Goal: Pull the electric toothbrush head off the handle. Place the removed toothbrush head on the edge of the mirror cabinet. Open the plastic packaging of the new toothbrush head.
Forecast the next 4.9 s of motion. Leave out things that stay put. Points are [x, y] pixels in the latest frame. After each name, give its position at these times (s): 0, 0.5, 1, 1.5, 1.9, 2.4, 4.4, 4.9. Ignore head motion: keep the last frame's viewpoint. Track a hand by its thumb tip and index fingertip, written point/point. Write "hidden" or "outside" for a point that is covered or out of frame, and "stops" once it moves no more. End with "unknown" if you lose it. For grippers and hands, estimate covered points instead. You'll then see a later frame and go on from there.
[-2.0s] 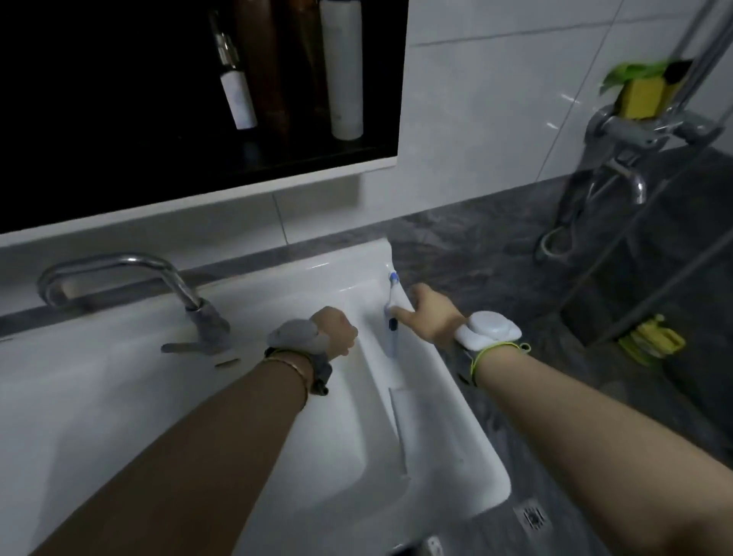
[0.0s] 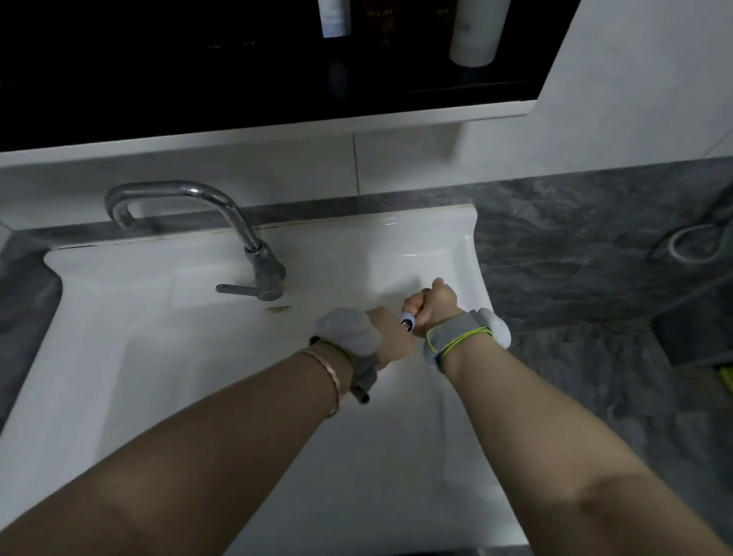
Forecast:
light blue electric toothbrush handle: [404, 326] [354, 370] [336, 373] [443, 304] [465, 322] stops
white toothbrush head with blue bristles: hidden hidden hidden [499, 272] [503, 333] [471, 243] hidden [270, 70]
translucent plastic bag: [471, 430] [471, 430] [471, 430] [471, 430] [471, 430] [471, 430] [454, 411] [356, 371]
right hand: [433, 279]/[441, 296] [418, 286]/[416, 302] [464, 278]/[462, 293] [502, 269]/[499, 283] [495, 286]/[489, 300] [468, 237]/[487, 265] [430, 413]/[475, 390] [361, 326]/[365, 312]

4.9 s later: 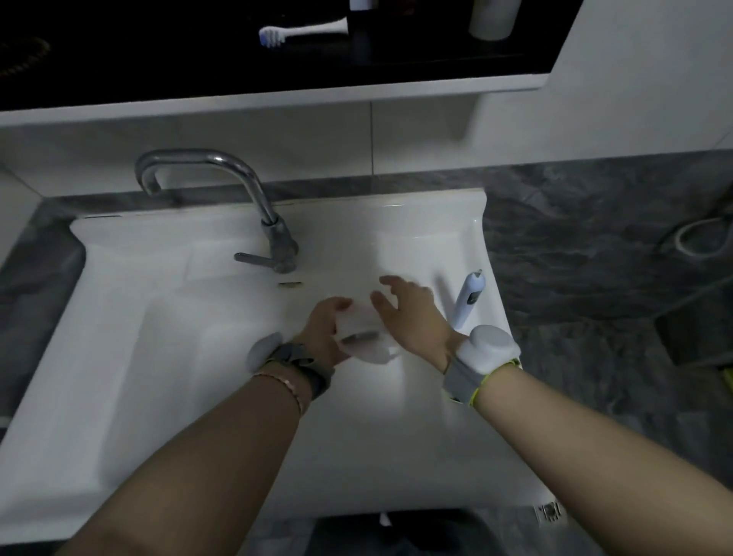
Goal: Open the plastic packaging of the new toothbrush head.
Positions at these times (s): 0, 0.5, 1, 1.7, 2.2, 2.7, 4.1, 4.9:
translucent plastic bag: [366, 335] [360, 289] [386, 355] hidden hidden hidden hidden hidden
clear toothbrush head package with white label: hidden hidden [451, 341] [457, 384] [394, 348] [392, 340] [385, 349] [325, 317]
left hand: [357, 307]/[368, 319] [318, 279]/[322, 285] [347, 319]/[354, 335] [431, 330]/[477, 359] [385, 300]/[388, 304] [388, 301]/[390, 303] [384, 310]/[383, 301] [300, 299]/[317, 291]
right hand: [374, 291]/[377, 281] [366, 291]/[374, 309] [475, 339]/[466, 348] [457, 347]/[453, 344] [395, 326]/[394, 334] [394, 324]/[395, 332] [387, 340]/[388, 346] [373, 368]/[385, 381]

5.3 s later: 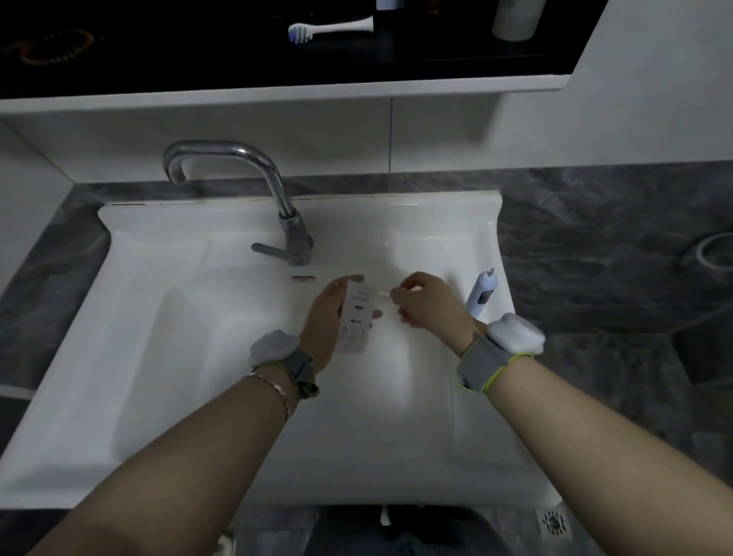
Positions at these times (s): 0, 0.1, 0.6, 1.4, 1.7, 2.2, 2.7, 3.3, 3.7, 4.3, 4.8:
clear toothbrush head package with white label: [356, 316] [341, 309] [377, 303] [365, 311] [362, 302] [366, 311] [384, 319] [363, 318] [382, 282] [372, 303] [355, 301]
white toothbrush head with blue bristles: hidden hidden hidden hidden hidden [376, 305] [395, 322] [419, 345] hidden hidden hidden
left hand: [346, 282]/[363, 278] [332, 281]/[345, 277] [352, 270]/[376, 286] [353, 295]/[364, 309] [353, 291]/[360, 303] [349, 287]/[361, 305] [378, 302]/[374, 327] [351, 298]/[362, 309] [329, 296]/[341, 314] [372, 291]/[371, 303] [351, 290]/[362, 297]
right hand: [393, 293]/[394, 298] [401, 292]/[405, 315] [392, 305]/[389, 313] [376, 319]/[374, 317] [378, 301]/[371, 299] [377, 306]/[381, 319] [399, 301]/[412, 282] [384, 300]/[379, 315] [408, 281]/[406, 298] [385, 291]/[386, 296] [369, 336]/[368, 283]

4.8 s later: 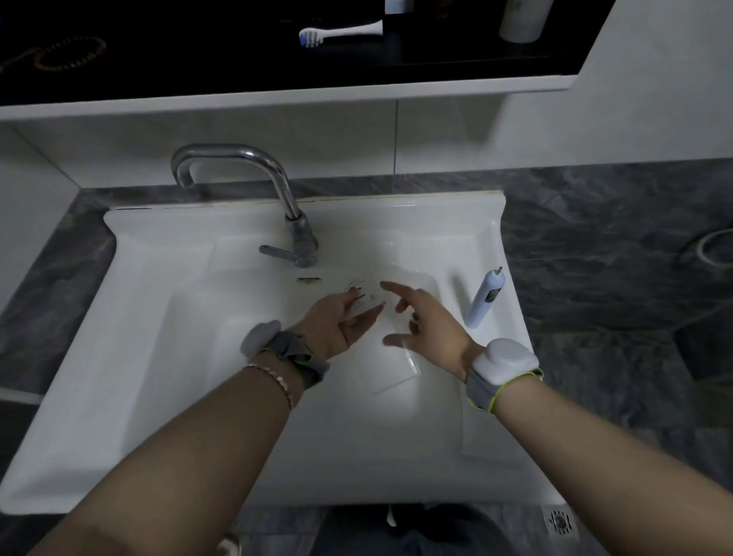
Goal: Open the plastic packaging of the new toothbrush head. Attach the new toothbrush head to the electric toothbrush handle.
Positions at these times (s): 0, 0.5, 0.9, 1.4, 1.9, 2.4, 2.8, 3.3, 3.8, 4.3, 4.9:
light blue electric toothbrush handle: [484, 298] [484, 298] [484, 298] [484, 298] [484, 298] [484, 298] [474, 304] [432, 331] [441, 304] [397, 339] [425, 320]
clear toothbrush head package with white label: [365, 300] [365, 304] [372, 299] [397, 319] [434, 379] [509, 399] stops
white toothbrush head with blue bristles: hidden hidden hidden hidden hidden hidden [531, 285] [496, 250] [478, 267] [474, 260] [464, 270]
left hand: [360, 290]/[371, 296] [365, 296]/[379, 303] [369, 301]/[378, 296] [383, 329]/[399, 330] [406, 364]/[411, 366] [481, 319]/[458, 276] [496, 281]/[491, 284] [473, 301]/[459, 313] [463, 296]/[448, 305] [455, 315]/[433, 315] [439, 316]/[422, 324]
right hand: [379, 336]/[377, 283] [382, 303]/[381, 301] [386, 303]/[385, 317] [405, 289]/[414, 282] [437, 346]/[437, 350] [510, 333]/[522, 317] [536, 271]/[533, 271] [516, 215]/[516, 227] [503, 227]/[503, 237] [489, 226]/[497, 243] [479, 245]/[478, 258]

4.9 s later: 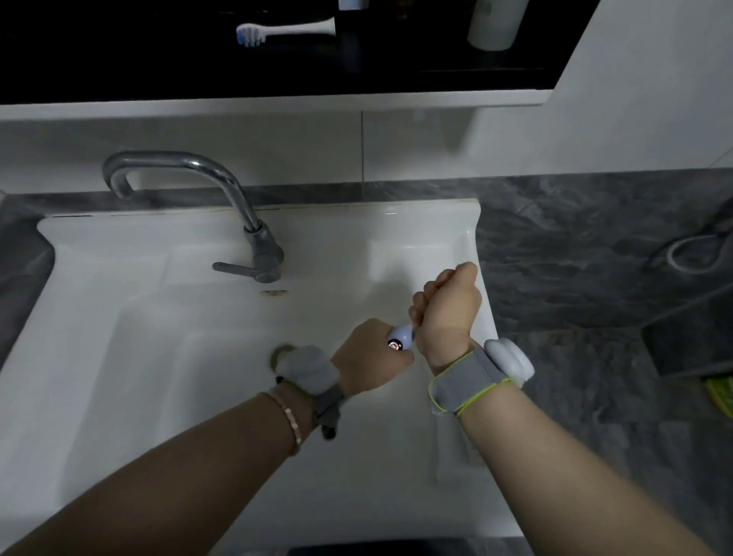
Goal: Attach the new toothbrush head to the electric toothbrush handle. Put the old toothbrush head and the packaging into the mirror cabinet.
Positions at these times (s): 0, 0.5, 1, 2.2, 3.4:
light blue electric toothbrush handle: [393, 345] [381, 349] [428, 281] [440, 304] [440, 304]
translucent plastic bag: [455, 453] [455, 453] [455, 453] [455, 453] [83, 67]
clear toothbrush head package with white label: [481, 425] [481, 425] [481, 425] [481, 425] outside
white toothbrush head with blue bristles: [434, 292] [427, 299] [456, 235] [453, 257] hidden
left hand: [407, 344]/[388, 357] [426, 328]/[406, 339] [449, 277]/[446, 260] [466, 363]/[432, 329] [50, 30]/[47, 11]
right hand: [448, 268]/[446, 287] [463, 250]/[453, 268] [473, 311]/[466, 324] [490, 334]/[479, 339] [248, 174]/[263, 192]

